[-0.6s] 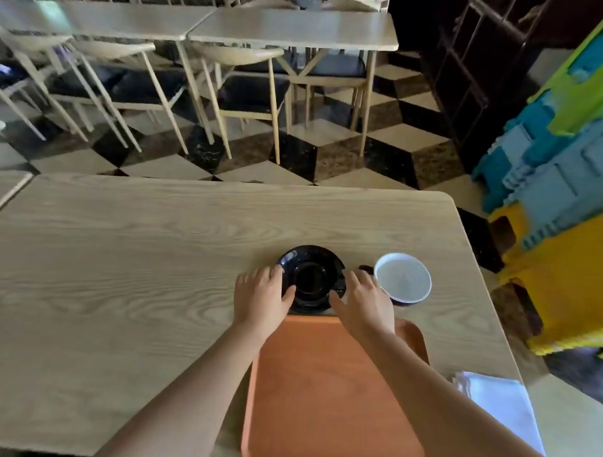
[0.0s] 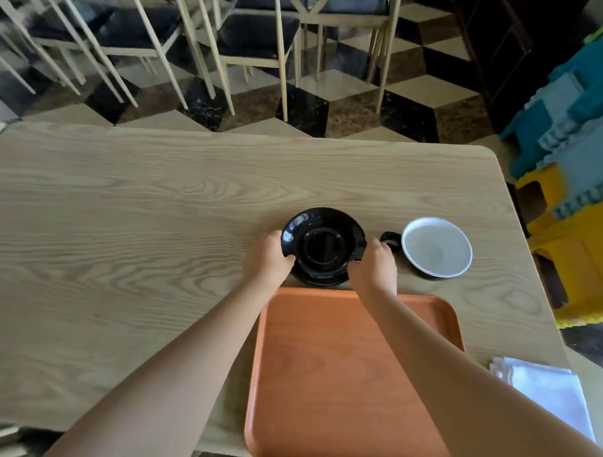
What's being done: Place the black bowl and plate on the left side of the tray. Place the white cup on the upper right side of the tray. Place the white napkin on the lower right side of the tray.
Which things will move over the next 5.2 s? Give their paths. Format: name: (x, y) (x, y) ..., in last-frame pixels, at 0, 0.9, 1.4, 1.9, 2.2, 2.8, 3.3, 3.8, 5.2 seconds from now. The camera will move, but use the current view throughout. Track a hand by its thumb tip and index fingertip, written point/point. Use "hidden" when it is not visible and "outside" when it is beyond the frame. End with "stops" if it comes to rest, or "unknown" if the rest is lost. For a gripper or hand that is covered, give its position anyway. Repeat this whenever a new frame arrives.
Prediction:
black saucer: (323, 246) (312, 337) (313, 338) (320, 342) stops
black cup with white interior: (435, 249) (435, 249) (435, 249) (435, 249) (435, 249) (432, 253) (437, 309) (433, 316) (432, 318)
left hand: (290, 255)/(288, 248) (260, 342)/(266, 323) (260, 345)/(265, 333) (348, 292)/(345, 266) (401, 281)/(414, 236) (400, 272)/(402, 253) (401, 335)/(392, 318) (400, 341)/(394, 323) outside/(522, 433)
right hand: (360, 263)/(361, 250) (360, 346)/(353, 318) (363, 347)/(355, 320) (423, 299)/(422, 273) (439, 286)/(445, 254) (446, 293)/(454, 283) (464, 346)/(463, 338) (456, 354)/(456, 347) (551, 450)/(554, 413)

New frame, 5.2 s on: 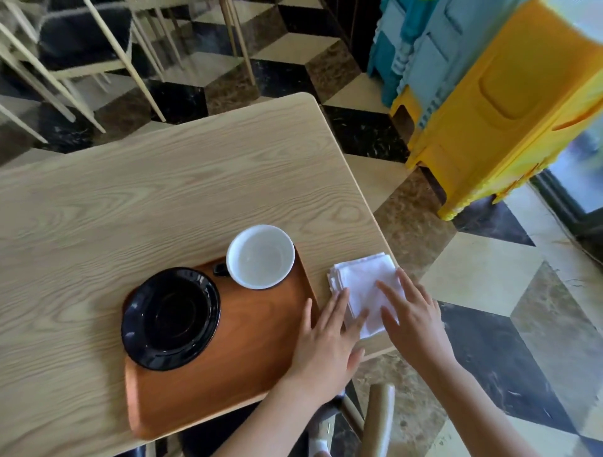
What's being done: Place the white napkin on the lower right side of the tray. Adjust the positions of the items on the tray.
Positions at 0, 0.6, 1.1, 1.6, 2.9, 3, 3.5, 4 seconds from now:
black saucer: (171, 318) (171, 318) (171, 318) (171, 318) (171, 318) (161, 323) (162, 349) (162, 352)
folded white napkin: (367, 293) (351, 306) (287, 334) (278, 337) stops
left hand: (359, 348)/(360, 314) (337, 326)/(317, 290) (285, 364)/(272, 326) (261, 359)/(239, 325) (158, 402)/(157, 365) (157, 405)/(157, 367) (154, 443)/(156, 396) (155, 436)/(157, 390)
right hand: (384, 315)/(381, 288) (379, 307)/(359, 287) (313, 335)/(295, 318) (311, 338)/(296, 315) (219, 373)/(208, 342) (219, 373)/(207, 343) (219, 401)/(207, 371) (214, 401)/(206, 369)

